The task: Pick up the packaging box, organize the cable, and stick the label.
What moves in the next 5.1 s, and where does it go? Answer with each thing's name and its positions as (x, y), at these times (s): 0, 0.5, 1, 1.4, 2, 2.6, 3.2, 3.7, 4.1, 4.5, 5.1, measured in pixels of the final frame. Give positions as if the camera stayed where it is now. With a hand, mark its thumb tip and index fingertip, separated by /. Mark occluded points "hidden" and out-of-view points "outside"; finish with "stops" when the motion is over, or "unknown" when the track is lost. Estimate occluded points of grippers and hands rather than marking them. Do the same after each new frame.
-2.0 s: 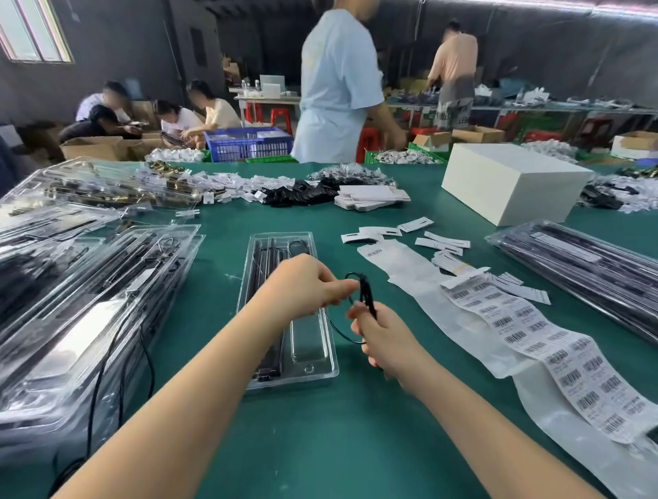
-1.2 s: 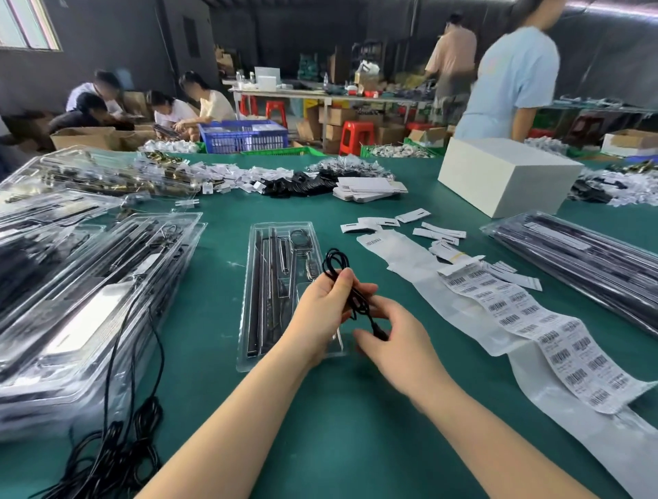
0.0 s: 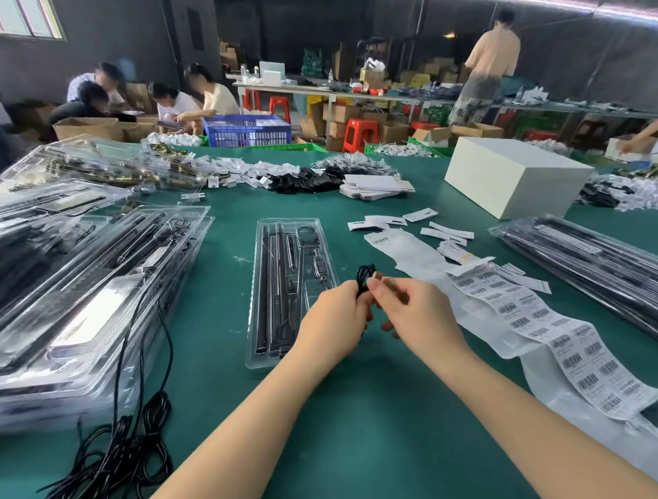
black coiled cable: (366, 283) (360, 285) (325, 298) (320, 284) (331, 297) (332, 307) (335, 306) (334, 303) (347, 288) (341, 294) (336, 297)
left hand: (368, 285)/(367, 306) (357, 288)/(357, 311) (327, 272)/(336, 284) (333, 265)/(334, 283) (335, 297)/(342, 306) (338, 321)/(335, 319) (329, 316)/(334, 291) (344, 285)/(329, 308) (322, 370)/(316, 342) (331, 359)/(319, 356) (327, 341)/(317, 348)
right hand: (370, 279)/(369, 287) (354, 274)/(362, 300) (356, 321)/(338, 305) (337, 323)/(335, 318) (352, 300)/(341, 290) (343, 310)/(341, 299) (336, 317)/(329, 293) (338, 307)/(335, 305) (346, 297)/(343, 299) (344, 302)/(341, 304) (340, 306)/(337, 306)

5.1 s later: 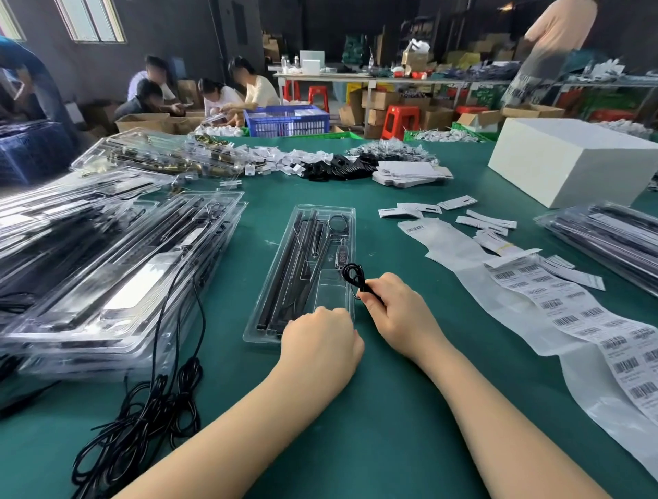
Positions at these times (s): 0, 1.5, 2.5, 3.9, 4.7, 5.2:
clear plastic blister package: (311, 270) (312, 270) (309, 270) (325, 263) stops
black coiled cable: (360, 281) (327, 314) (334, 316) (340, 296) (334, 294) (335, 294)
white folded instruction card: hidden hidden hidden (571, 225) (367, 306) (359, 308)
left hand: (348, 323)/(338, 330) (306, 291)/(302, 312) (335, 317)/(325, 308) (322, 319)/(330, 308) (326, 312)/(328, 300) (322, 314)/(330, 298)
right hand: (363, 290)/(361, 291) (348, 300)/(326, 299) (337, 299)/(333, 299) (582, 228)/(584, 235) (367, 310)/(361, 302) (361, 312)/(360, 307)

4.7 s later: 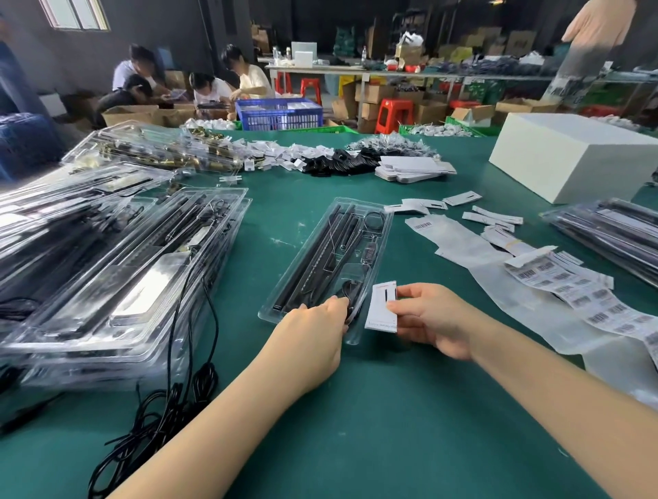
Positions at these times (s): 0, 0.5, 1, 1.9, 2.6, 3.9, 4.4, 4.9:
black coiled cable: (350, 294) (350, 295) (346, 294) (348, 309) (347, 312) stops
white folded instruction card: (382, 307) (373, 308) (363, 292) (351, 282) stops
left hand: (342, 313)/(343, 300) (338, 315)/(345, 299) (345, 314)/(346, 299) (343, 317)/(346, 303) (348, 319)/(348, 301) (342, 309)/(339, 290) (341, 312)/(335, 282) (348, 317)/(343, 289)
right hand: (382, 311)/(375, 302) (376, 312)/(374, 307) (364, 288)/(359, 283) (360, 290)/(352, 283) (353, 301)/(349, 280) (356, 299)/(358, 284) (356, 299)/(359, 285) (355, 299)/(348, 281)

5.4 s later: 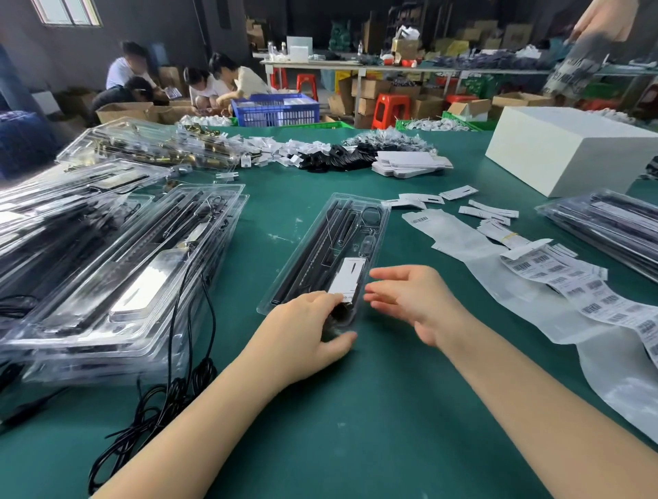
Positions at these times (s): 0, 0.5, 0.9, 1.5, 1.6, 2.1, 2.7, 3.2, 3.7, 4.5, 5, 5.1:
clear plastic blister package: (332, 259) (328, 259) (328, 258) (331, 245) (323, 242) (302, 231) (305, 230) (331, 250) (334, 249) (370, 270) stops
black coiled cable: (342, 309) (354, 307) (363, 306) (377, 304) (372, 299) (366, 285) (369, 288) (377, 305) (378, 305) (391, 349) stops
white folded instruction card: (347, 279) (347, 280) (351, 271) (368, 270) (361, 265) (348, 253) (353, 256) (367, 272) (368, 272) (394, 310) stops
left hand: (354, 322)/(350, 282) (347, 319)/(355, 280) (364, 307)/(346, 311) (349, 297)/(342, 286) (343, 293)/(335, 282) (334, 282)/(321, 272) (337, 286)/(325, 275) (344, 295)/(335, 289) (344, 296)/(332, 288) (360, 325)/(358, 316) stops
right hand: (371, 286)/(369, 277) (356, 282)/(362, 292) (358, 274)/(358, 287) (379, 276)/(367, 288) (376, 285)/(371, 297) (370, 301)/(374, 298) (372, 302)/(378, 300) (393, 284)/(396, 305) (392, 283)/(389, 292) (404, 269)/(401, 276) (382, 257)/(384, 254) (379, 254)/(382, 253)

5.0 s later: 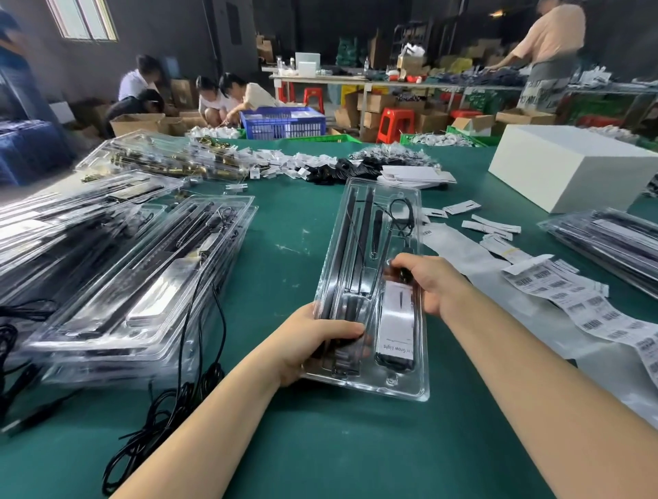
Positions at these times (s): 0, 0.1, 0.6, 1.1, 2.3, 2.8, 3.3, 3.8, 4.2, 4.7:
clear plastic blister package: (374, 281) (372, 280) (372, 280) (375, 280) (375, 280) (369, 276) (380, 284) (382, 287) (375, 282) (415, 202)
black coiled cable: (394, 360) (393, 357) (391, 359) (392, 361) (391, 365) (389, 355) (397, 369) (398, 371) (395, 360) (487, 254)
white folded instruction card: (396, 320) (395, 317) (394, 317) (396, 319) (396, 323) (391, 314) (400, 326) (401, 327) (397, 318) (461, 230)
left hand: (362, 334)/(362, 326) (360, 333)/(360, 325) (362, 333)/(357, 322) (364, 335)/(365, 324) (364, 338)/(364, 324) (358, 329)/(363, 324) (366, 339)/(363, 324) (364, 338)/(364, 327) (364, 332)/(362, 324) (353, 306)/(362, 301)
right hand: (386, 269)/(388, 266) (384, 266)/(386, 265) (386, 263)/(388, 261) (409, 233)/(404, 250) (390, 266)/(392, 269) (392, 245)/(386, 259) (408, 232)/(402, 246) (412, 221)/(402, 241) (398, 248)/(387, 274) (432, 175)/(443, 203)

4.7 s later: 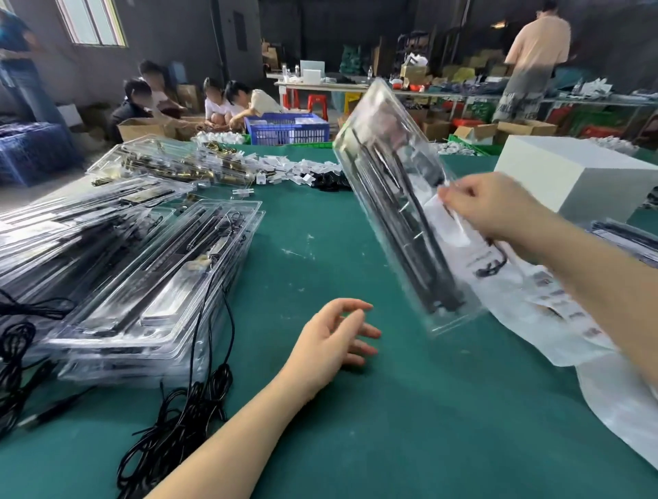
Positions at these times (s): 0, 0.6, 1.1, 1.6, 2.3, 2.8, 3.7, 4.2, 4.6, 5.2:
clear plastic blister package: (419, 211) (365, 315) (372, 322) stops
black coiled cable: (489, 262) (464, 298) (445, 323) stops
white folded instruction card: (465, 239) (436, 291) (415, 328) stops
long white label backing strip: (545, 329) (545, 329) (523, 322) (527, 313) (536, 303) (534, 301) (527, 305) (533, 312) (529, 310) (552, 322)
small barcode sticker: hidden (428, 238) (428, 238) (441, 203) (442, 202) (443, 201) hidden hidden (399, 202) (374, 232)
left hand: (358, 312)/(367, 307) (379, 352)/(378, 327) (396, 295)/(384, 301) (444, 216)/(433, 212) (470, 193)/(470, 204) (456, 206)/(442, 196) (457, 203)/(460, 200) (460, 211)/(463, 215) (398, 193)/(395, 199) (387, 233)/(375, 220)
right hand: (437, 185)/(447, 213) (417, 340)/(405, 321) (443, 251)/(476, 244) (452, 243)/(456, 232) (449, 220)/(446, 206) (461, 214)/(462, 208) (465, 210)/(464, 207) (461, 223)/(453, 218) (477, 197)/(510, 176) (385, 219)/(391, 233)

